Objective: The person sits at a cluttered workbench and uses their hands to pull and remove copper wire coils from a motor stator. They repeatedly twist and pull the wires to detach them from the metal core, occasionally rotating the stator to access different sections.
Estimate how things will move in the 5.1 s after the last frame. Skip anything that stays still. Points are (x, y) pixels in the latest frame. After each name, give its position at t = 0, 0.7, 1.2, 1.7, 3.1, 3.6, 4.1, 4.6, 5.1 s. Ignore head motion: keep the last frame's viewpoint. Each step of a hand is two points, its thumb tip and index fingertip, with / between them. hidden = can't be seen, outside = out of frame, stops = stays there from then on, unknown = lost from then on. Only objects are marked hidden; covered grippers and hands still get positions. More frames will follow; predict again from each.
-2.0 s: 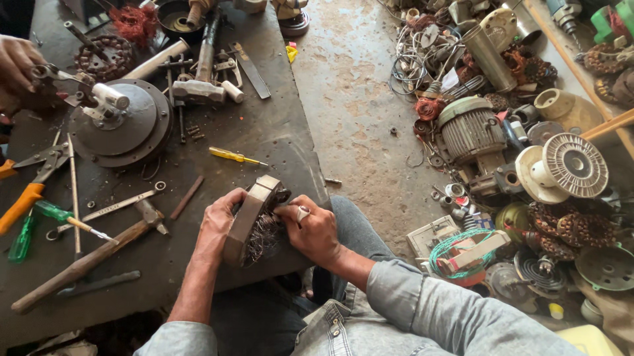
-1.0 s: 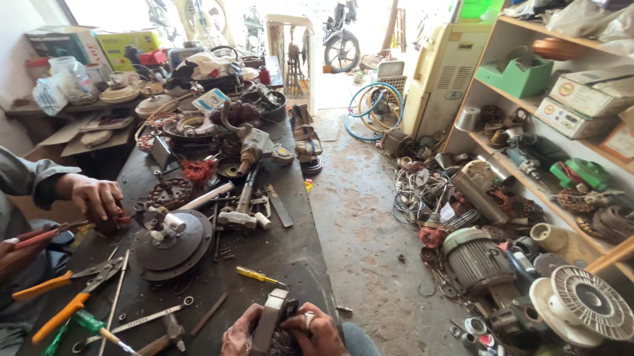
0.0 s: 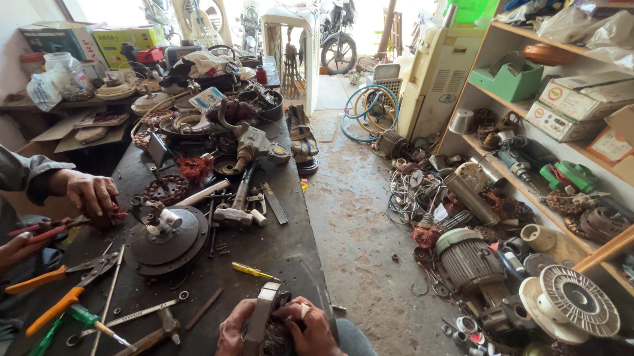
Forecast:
metal motor stator core: (266, 318) (270, 332) (274, 324) (275, 331) (264, 331) (274, 335) (274, 340) (273, 338) (267, 340)
tangled dark copper wire bundle: (277, 338) (281, 340) (285, 341) (287, 347) (278, 341) (285, 348) outside (281, 353) (275, 353)
left hand: (264, 323)/(262, 300) (272, 326)/(277, 315) (277, 317)/(285, 300) (270, 313)/(284, 300) (258, 307)/(278, 304) (278, 335)/(282, 316) (266, 343)/(275, 321) (266, 331)/(270, 320) (265, 338)/(269, 317)
right hand: (287, 322)/(280, 319) (293, 315)/(301, 303) (301, 302)/(295, 289) (298, 309)/(293, 291) (299, 314)/(298, 292) (302, 312)/(295, 292) (301, 310)/(294, 294) (300, 306)/(295, 290) (299, 341)/(298, 314)

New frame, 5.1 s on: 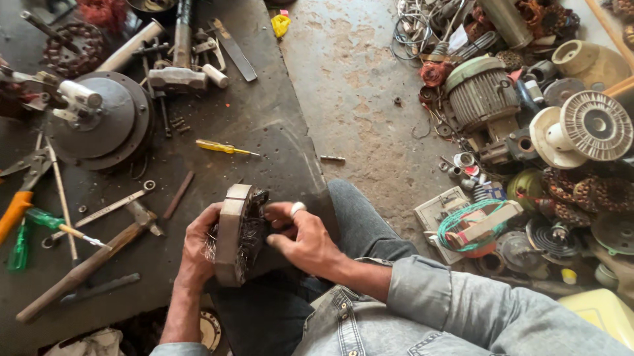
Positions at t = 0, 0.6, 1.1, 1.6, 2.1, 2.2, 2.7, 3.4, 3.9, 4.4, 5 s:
metal motor stator core: (236, 234) (238, 237) (238, 238) (236, 238) (229, 250) (233, 250) (222, 248) (217, 251) (217, 255) (247, 235) (241, 216)
tangled dark copper wire bundle: (248, 244) (248, 250) (246, 250) (245, 253) (190, 257) (177, 258) (99, 264) (201, 118) (194, 140) stops
left hand: (236, 230)/(238, 208) (234, 231)/(244, 217) (234, 229)/(243, 213) (238, 231)/(245, 221) (217, 225)/(241, 220) (241, 233)/(244, 221) (139, 240)/(119, 234) (217, 122)/(175, 85) (155, 139)/(138, 122) (249, 223)/(232, 209) (244, 208)/(236, 188)
right hand: (271, 236)/(269, 206) (267, 295)/(254, 225) (283, 257)/(268, 218) (281, 263)/(259, 223) (210, 301)/(188, 222) (215, 293)/(192, 218) (209, 290)/(182, 208) (208, 293)/(184, 219) (203, 298)/(181, 225) (265, 256)/(252, 185) (301, 189)/(303, 168)

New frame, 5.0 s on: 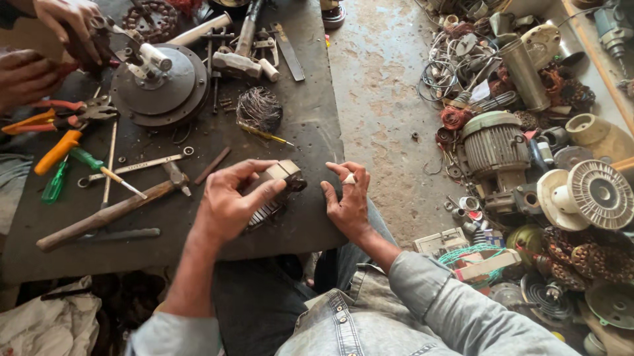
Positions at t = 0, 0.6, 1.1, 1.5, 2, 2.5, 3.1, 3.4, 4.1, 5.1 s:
metal motor stator core: (272, 191) (264, 183) (264, 189) (255, 188) (270, 192) (267, 192) (265, 192) stops
left hand: (278, 184)/(272, 166) (265, 165)/(261, 150) (252, 223)/(253, 192) (239, 220)/(242, 209) (264, 226)/(258, 211) (270, 225)/(265, 219) (254, 229)/(266, 219) (257, 200)/(259, 188) (260, 196)/(260, 184) (267, 198)/(266, 187)
right hand: (323, 185)/(329, 165) (291, 220)/(278, 194) (280, 219)/(277, 209) (277, 221)/(274, 211) (287, 200)/(290, 189) (284, 196)/(286, 191) (282, 200)/(284, 193) (281, 197)/(282, 190) (273, 199)/(275, 192) (274, 195)/(275, 188)

